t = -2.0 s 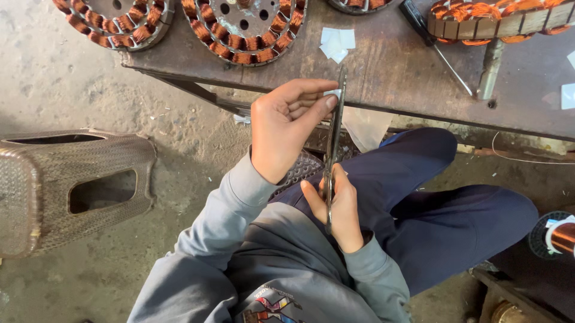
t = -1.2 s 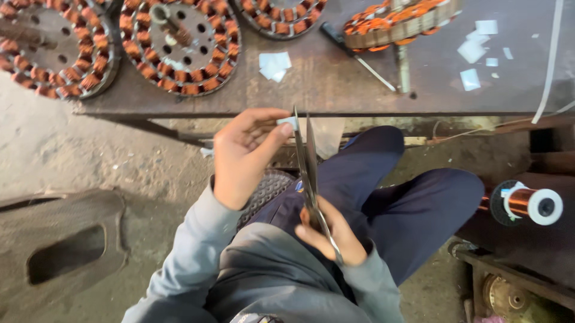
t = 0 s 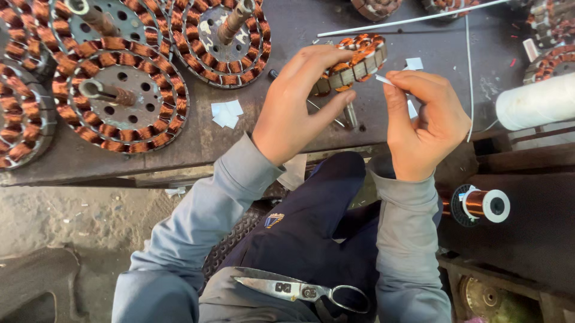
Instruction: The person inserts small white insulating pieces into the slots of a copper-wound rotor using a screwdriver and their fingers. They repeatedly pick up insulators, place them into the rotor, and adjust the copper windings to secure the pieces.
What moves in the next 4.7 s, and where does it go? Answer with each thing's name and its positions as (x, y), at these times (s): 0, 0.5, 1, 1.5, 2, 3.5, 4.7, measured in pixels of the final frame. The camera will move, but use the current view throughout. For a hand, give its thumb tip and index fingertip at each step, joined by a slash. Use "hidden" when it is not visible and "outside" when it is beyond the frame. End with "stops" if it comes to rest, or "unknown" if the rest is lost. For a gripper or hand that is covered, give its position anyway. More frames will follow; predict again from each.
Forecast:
small white insulating piece: (385, 80) (371, 76) (371, 76) (367, 72) (366, 76) (360, 80) hidden
left hand: (351, 96)/(349, 49) (348, 83)/(345, 47) (345, 85)/(348, 51) (346, 82)/(348, 53) (343, 85)/(349, 54) (358, 88)/(351, 49) (361, 47)/(355, 59)
right hand: (386, 83)/(398, 79) (371, 72)/(383, 73) (372, 73)/(379, 76) (376, 80)/(367, 80) (369, 82)/(362, 81) (355, 92)/(371, 45) (324, 123)/(335, 112)

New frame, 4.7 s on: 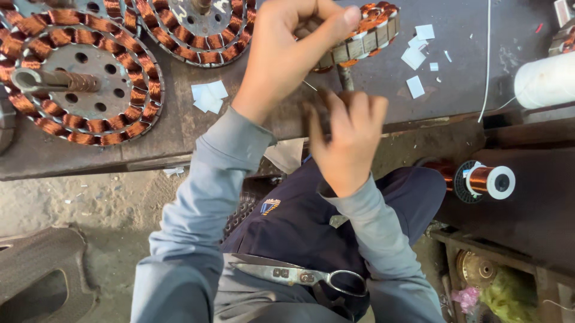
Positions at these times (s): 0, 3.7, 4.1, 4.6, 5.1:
black-handled screwdriver: (305, 83) (305, 83) (305, 83) (305, 83) (349, 119)
right hand: (314, 107)/(326, 94) (370, 210)/(375, 210) (386, 222)/(391, 224) (382, 225)/(382, 231) (404, 182)/(404, 189)

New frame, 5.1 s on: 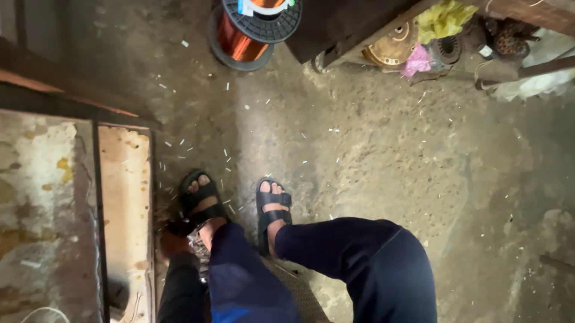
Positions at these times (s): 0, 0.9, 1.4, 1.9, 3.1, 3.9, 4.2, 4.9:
black-handled screwdriver: (184, 226) (204, 221) outside outside outside outside outside outside
left hand: (181, 218)/(161, 218) (204, 257)/(194, 245) outside outside outside outside outside outside
right hand: (244, 203)/(252, 208) (219, 257)/(225, 258) outside unknown

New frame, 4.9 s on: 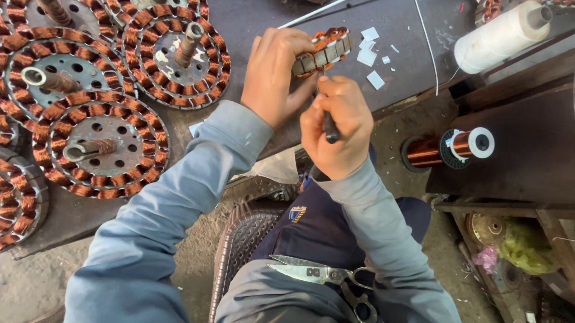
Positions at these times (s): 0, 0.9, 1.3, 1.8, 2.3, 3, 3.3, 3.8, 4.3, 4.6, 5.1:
copper-wound rotor with shaft: (313, 54) (312, 54) (311, 53) (311, 52) (315, 54) (325, 54) (322, 56) (309, 51) (311, 59) (309, 55) (316, 45)
black-handled screwdriver: (329, 117) (395, 88) (380, 66) (380, 71) (370, 83) (331, 89) stops
small white insulating piece: hidden hidden hidden hidden hidden hidden hidden (236, 155) (257, 135) (271, 122) (349, 59)
left hand: (313, 77)/(308, 48) (324, 76)/(317, 40) (323, 73)/(319, 41) (323, 70)/(316, 41) (325, 71)/(317, 41) (315, 84)/(304, 72) (312, 89)/(304, 71) (321, 82)/(317, 53) (319, 81)/(313, 45) (321, 78)/(314, 43) (329, 65)/(322, 32)
right hand: (314, 103)/(323, 99) (389, 77)/(403, 75) (373, 59)/(386, 54) (391, 62)/(402, 53) (369, 63)/(379, 58) (253, 160)/(259, 140) (213, 151)/(219, 137) (254, 163)/(237, 147) (244, 128)/(248, 124) (278, 124)/(277, 109) (352, 56)/(355, 52)

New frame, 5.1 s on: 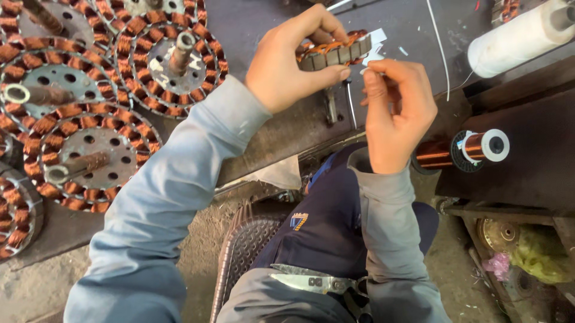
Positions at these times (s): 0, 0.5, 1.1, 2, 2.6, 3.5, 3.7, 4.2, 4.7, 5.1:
copper-wound rotor with shaft: (329, 51) (328, 55) (325, 59) (321, 62) (318, 64) (318, 66) (318, 62) (311, 67) stops
small white insulating piece: (366, 71) (360, 67) (353, 77) (349, 79) (340, 80) (336, 78) (337, 75) (326, 84) (329, 86) (322, 86)
left hand: (342, 75)/(337, 38) (340, 80)/(331, 45) (337, 84)/(325, 54) (331, 85)/(320, 54) (325, 89)/(316, 58) (324, 84)/(322, 54) (322, 78)/(318, 55) (320, 59)/(307, 65) (316, 85)/(303, 69) (320, 105)/(300, 67)
right hand: (368, 67)/(372, 63) (363, 70)/(368, 66) (359, 73)/(364, 74) (357, 83)/(358, 79) (348, 86)/(347, 80) (338, 86)/(335, 80) (343, 89)/(335, 80) (332, 107)/(322, 89) (330, 94)/(326, 90) (338, 95)/(339, 81)

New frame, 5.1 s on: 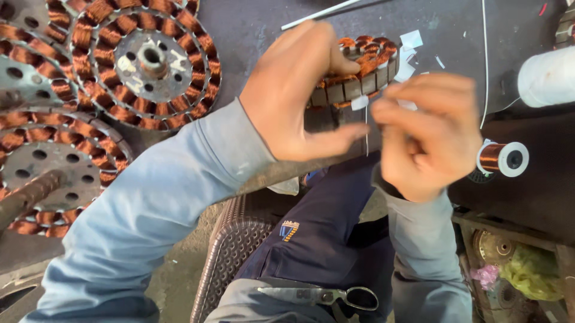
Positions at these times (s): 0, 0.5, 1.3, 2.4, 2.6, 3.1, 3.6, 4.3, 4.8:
copper-wound rotor with shaft: (347, 72) (338, 77) (344, 79) (330, 96) (336, 104) (337, 107) (326, 107) (357, 85) (360, 94)
small white insulating piece: (359, 102) (354, 113) (360, 115) hidden hidden (334, 163) (325, 161) hidden hidden
left hand: (351, 125)/(332, 72) (358, 122)/(339, 75) (355, 119)/(347, 81) (300, 156)/(287, 146) (297, 152)/(292, 145) (305, 158)/(297, 134) (297, 151)/(293, 132) (356, 85)/(372, 67) (357, 108)/(375, 68)
right hand: (377, 113)/(384, 97) (344, 143)/(366, 66) (363, 147)/(381, 74) (354, 145)/(364, 117) (340, 146)/(366, 118) (346, 153)/(357, 118) (334, 149)/(355, 117) (342, 114)/(354, 75) unknown

